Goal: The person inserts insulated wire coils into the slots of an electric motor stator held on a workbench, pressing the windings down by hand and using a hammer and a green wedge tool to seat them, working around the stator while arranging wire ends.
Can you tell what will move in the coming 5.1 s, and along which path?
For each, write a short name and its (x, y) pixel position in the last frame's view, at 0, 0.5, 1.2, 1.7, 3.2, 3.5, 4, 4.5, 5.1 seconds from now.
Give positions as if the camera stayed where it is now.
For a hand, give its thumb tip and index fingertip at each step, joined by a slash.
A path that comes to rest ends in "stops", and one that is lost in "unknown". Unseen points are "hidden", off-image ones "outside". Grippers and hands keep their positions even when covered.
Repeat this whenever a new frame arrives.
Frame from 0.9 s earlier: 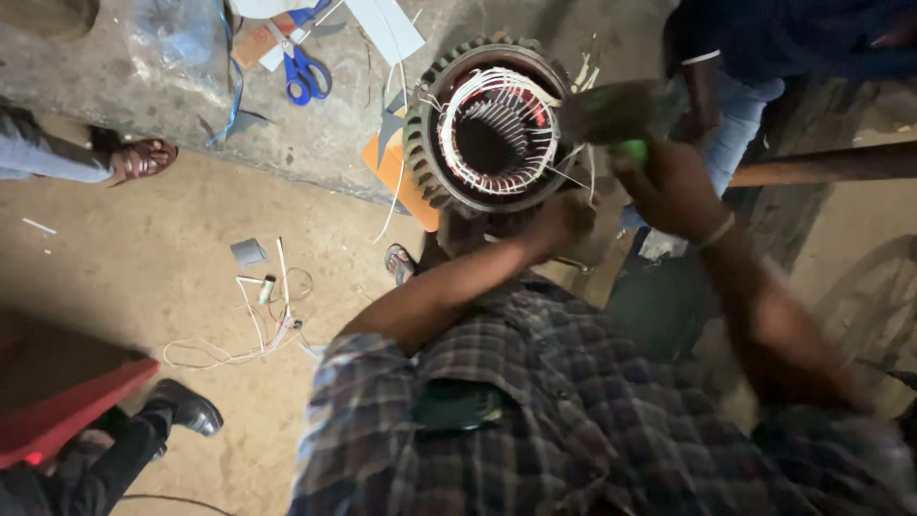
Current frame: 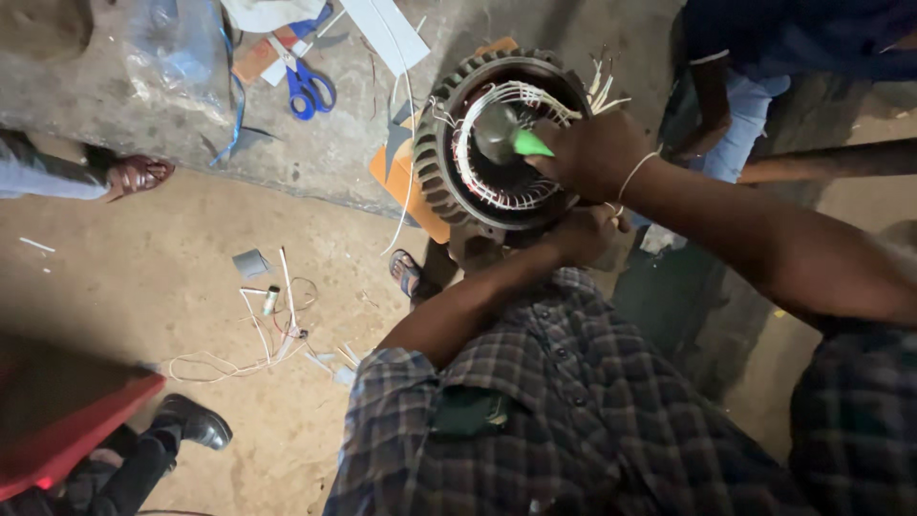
mallet with green handle: (516, 138) (571, 133) (591, 132) hidden hidden (600, 152) hidden hidden hidden
white binding cord: (612, 212) (585, 193) (594, 164) hidden (529, 114) (513, 130) (569, 155) (615, 175) (599, 177)
left hand: (619, 219)/(625, 225) (627, 206)/(630, 219) (580, 165)/(569, 156) (690, 154)/(686, 150) (527, 79)/(504, 61) (509, 93)/(489, 63) (741, 106)/(747, 86) (534, 164)/(545, 153) (549, 165)/(554, 120)
right hand: (541, 169)/(557, 149) (574, 169)/(586, 135) (585, 144)/(595, 135) (581, 138)/(572, 125) (589, 188)/(577, 182) (605, 193)/(573, 179) (579, 148)/(565, 139) (596, 178)/(584, 168) (607, 175)/(588, 168)

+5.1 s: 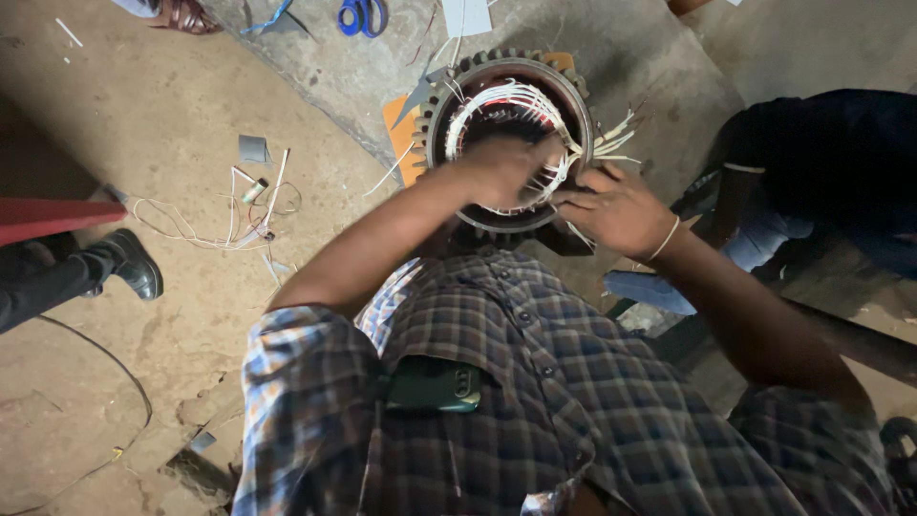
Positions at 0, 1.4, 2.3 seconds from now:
white binding cord: (570, 225) hidden (524, 148)
left hand: (533, 192)/(557, 153) (609, 176)/(692, 139) (505, 153)/(508, 149)
right hand: (577, 227)/(564, 212) (557, 151)/(553, 127) (571, 180)/(580, 170)

